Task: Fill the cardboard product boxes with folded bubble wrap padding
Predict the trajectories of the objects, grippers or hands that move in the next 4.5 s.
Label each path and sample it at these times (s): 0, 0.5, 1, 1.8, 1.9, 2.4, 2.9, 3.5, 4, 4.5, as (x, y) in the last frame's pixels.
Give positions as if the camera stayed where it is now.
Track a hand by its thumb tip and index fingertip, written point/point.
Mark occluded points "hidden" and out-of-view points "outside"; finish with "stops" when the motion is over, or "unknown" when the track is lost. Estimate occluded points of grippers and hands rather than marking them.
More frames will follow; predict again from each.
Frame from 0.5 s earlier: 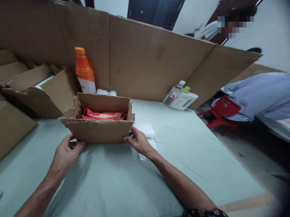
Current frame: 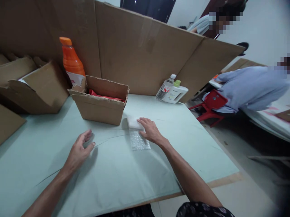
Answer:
long bubble wrap strip: (140, 140) (126, 150) (99, 189) (82, 177) (82, 171) (91, 160) (82, 164) (55, 173) stops
short bubble wrap piece: (135, 124) (134, 138) (128, 148) (135, 146) (134, 146) (142, 142) (152, 135) (108, 161) (110, 160) (112, 162)
left hand: (96, 140)/(92, 130) (119, 153)/(112, 135) (86, 178)/(88, 163) (64, 170)/(71, 159) (58, 161)/(67, 153) (57, 155)/(67, 148) unknown
right hand: (140, 129)/(135, 121) (142, 137)/(135, 131) (141, 134)/(137, 136) (148, 141)/(150, 141) (149, 142)/(150, 142) (156, 135)/(155, 137) (167, 132)/(168, 130) (137, 143)/(135, 140) (131, 143)/(129, 142) (131, 142)/(130, 142)

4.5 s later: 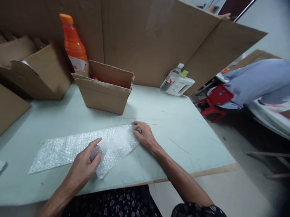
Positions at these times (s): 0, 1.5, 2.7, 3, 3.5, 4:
long bubble wrap strip: (75, 148) (75, 148) (75, 149) (75, 153) (91, 156) (78, 158)
short bubble wrap piece: (116, 147) (112, 141) (109, 144) (106, 149) (105, 173) (99, 168)
left hand: (100, 152)/(100, 139) (92, 136)/(91, 125) (85, 139)/(85, 130) (79, 142)/(81, 140) (95, 128)/(101, 127) (85, 193)/(93, 171)
right hand: (134, 131)/(133, 131) (133, 130)/(130, 125) (127, 134)/(125, 133) (128, 139)/(123, 130) (120, 181)/(111, 162) (116, 169)/(108, 166)

